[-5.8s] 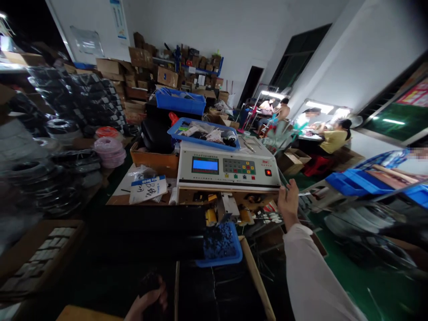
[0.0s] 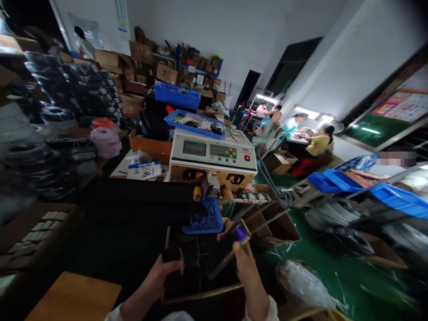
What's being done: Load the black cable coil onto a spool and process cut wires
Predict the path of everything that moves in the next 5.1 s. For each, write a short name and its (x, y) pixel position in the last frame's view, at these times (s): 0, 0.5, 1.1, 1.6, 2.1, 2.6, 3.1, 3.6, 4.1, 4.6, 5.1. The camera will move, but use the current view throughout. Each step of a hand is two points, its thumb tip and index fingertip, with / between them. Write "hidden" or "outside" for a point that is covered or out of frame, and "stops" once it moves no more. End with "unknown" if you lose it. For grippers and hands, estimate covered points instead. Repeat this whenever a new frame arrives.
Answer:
bundle of cut black wires: (172, 259) (161, 249) (177, 260) (175, 260) (175, 253) (175, 249) (174, 248) (174, 248) (172, 245) stops
smartphone: (228, 250) (186, 276) (199, 268) (198, 269) (198, 260) (198, 254) (197, 254) (197, 253) (195, 251) stops
left hand: (184, 262)/(183, 257) (172, 255)/(171, 252) (188, 272)/(186, 261) (188, 269)/(186, 259) (187, 260)/(184, 254) (187, 255)/(184, 248) (187, 255)/(184, 248) (187, 255)/(184, 248) (185, 252)/(183, 246) stops
right hand: (233, 240)/(232, 224) (178, 252)/(185, 243) (210, 248)/(204, 242) (203, 282)/(206, 241) (203, 268)/(202, 239) (194, 275)/(207, 229) (192, 263)/(204, 228) (192, 262)/(204, 227) (202, 265)/(201, 230) (201, 263)/(200, 232) (200, 269)/(202, 229)

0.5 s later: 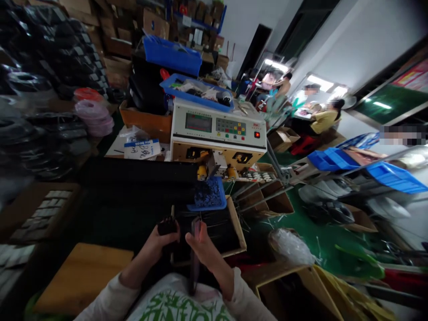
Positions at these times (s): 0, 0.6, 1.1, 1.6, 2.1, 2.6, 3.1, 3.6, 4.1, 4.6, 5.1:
bundle of cut black wires: (168, 230) (185, 239) (183, 239) (182, 233) (183, 229) (181, 229) (182, 229) (179, 227) (179, 226) (178, 224) (177, 222)
smartphone: (195, 254) (208, 246) (207, 246) (206, 239) (206, 234) (205, 234) (205, 233) (203, 231) (203, 231) (203, 229) (201, 228)
left hand: (180, 236)/(178, 232) (197, 250)/(194, 239) (196, 247)/(194, 237) (196, 240)/(192, 233) (195, 235)/(192, 228) (195, 235)/(191, 228) (195, 235)/(191, 228) (194, 232)/(190, 227) (193, 232)/(189, 225) (192, 230)/(189, 224) (191, 228)/(189, 222)
right hand: (187, 234)/(192, 223) (218, 228)/(210, 221) (213, 259)/(212, 220) (212, 246)/(209, 219) (204, 253)/(213, 209) (200, 242)/(211, 209) (201, 241)/(211, 208) (211, 245)/(208, 211) (210, 243)/(206, 212) (210, 249)/(208, 210) (209, 251)/(208, 209)

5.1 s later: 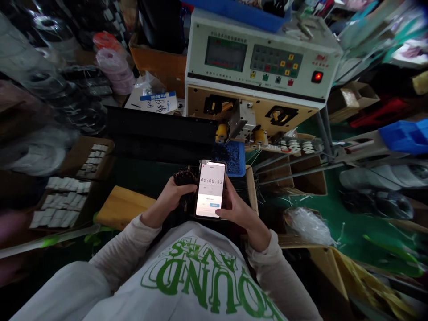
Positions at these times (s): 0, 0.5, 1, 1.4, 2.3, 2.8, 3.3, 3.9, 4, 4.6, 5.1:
right hand: (216, 212)/(222, 172) (211, 218)/(222, 173) (208, 208)/(224, 171) (211, 197)/(216, 175) (218, 189)/(215, 177) (209, 192)/(215, 178) (215, 194)/(217, 179) (219, 191)/(217, 177) (219, 190)/(217, 178) (219, 189)/(217, 177) (217, 196)/(217, 176)

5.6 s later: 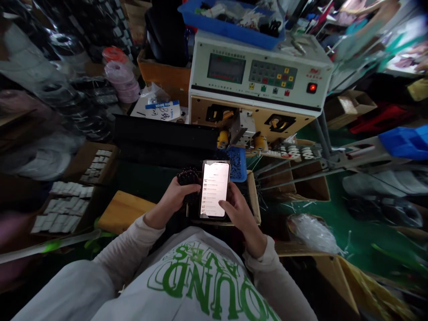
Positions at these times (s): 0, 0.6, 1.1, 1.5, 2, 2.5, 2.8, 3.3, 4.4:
right hand: (218, 200)/(220, 179) (216, 202)/(219, 177) (221, 192)/(219, 179) (220, 195)/(220, 177) (221, 189)/(219, 176) (217, 196)/(219, 175) (216, 196)/(219, 176) (218, 195)/(219, 175) (219, 192)/(219, 174)

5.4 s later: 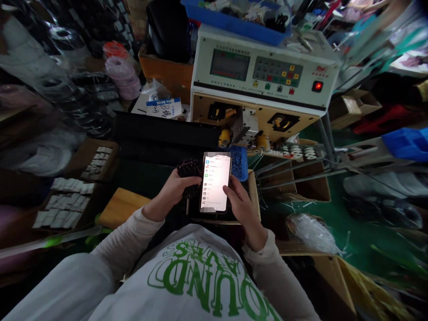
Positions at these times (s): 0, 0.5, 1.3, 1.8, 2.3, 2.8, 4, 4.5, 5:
right hand: (223, 186)/(221, 172) (219, 192)/(221, 172) (218, 193)/(221, 172) (224, 185)/(221, 171) (222, 189)/(221, 171) (223, 187)/(220, 173) (222, 190)/(222, 176) (221, 186)/(220, 177) (223, 190)/(221, 175)

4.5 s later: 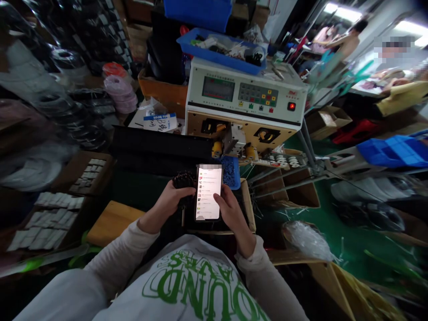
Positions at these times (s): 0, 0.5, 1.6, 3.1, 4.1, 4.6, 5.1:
bundle of cut black wires: (184, 181) (183, 179) (181, 177) (182, 176) (183, 177) (185, 179) (188, 171)
left hand: (197, 191)/(196, 185) (196, 188)/(194, 183) (194, 186)/(192, 182) (196, 187)/(194, 181) (197, 187)/(195, 181) (198, 187)/(195, 181) (204, 182)/(201, 176)
right hand: (214, 194)/(214, 186) (217, 197)/(215, 184) (215, 210)/(212, 186) (218, 221)/(215, 184) (213, 214)/(215, 184) (207, 202)/(212, 188) (222, 192)/(220, 179)

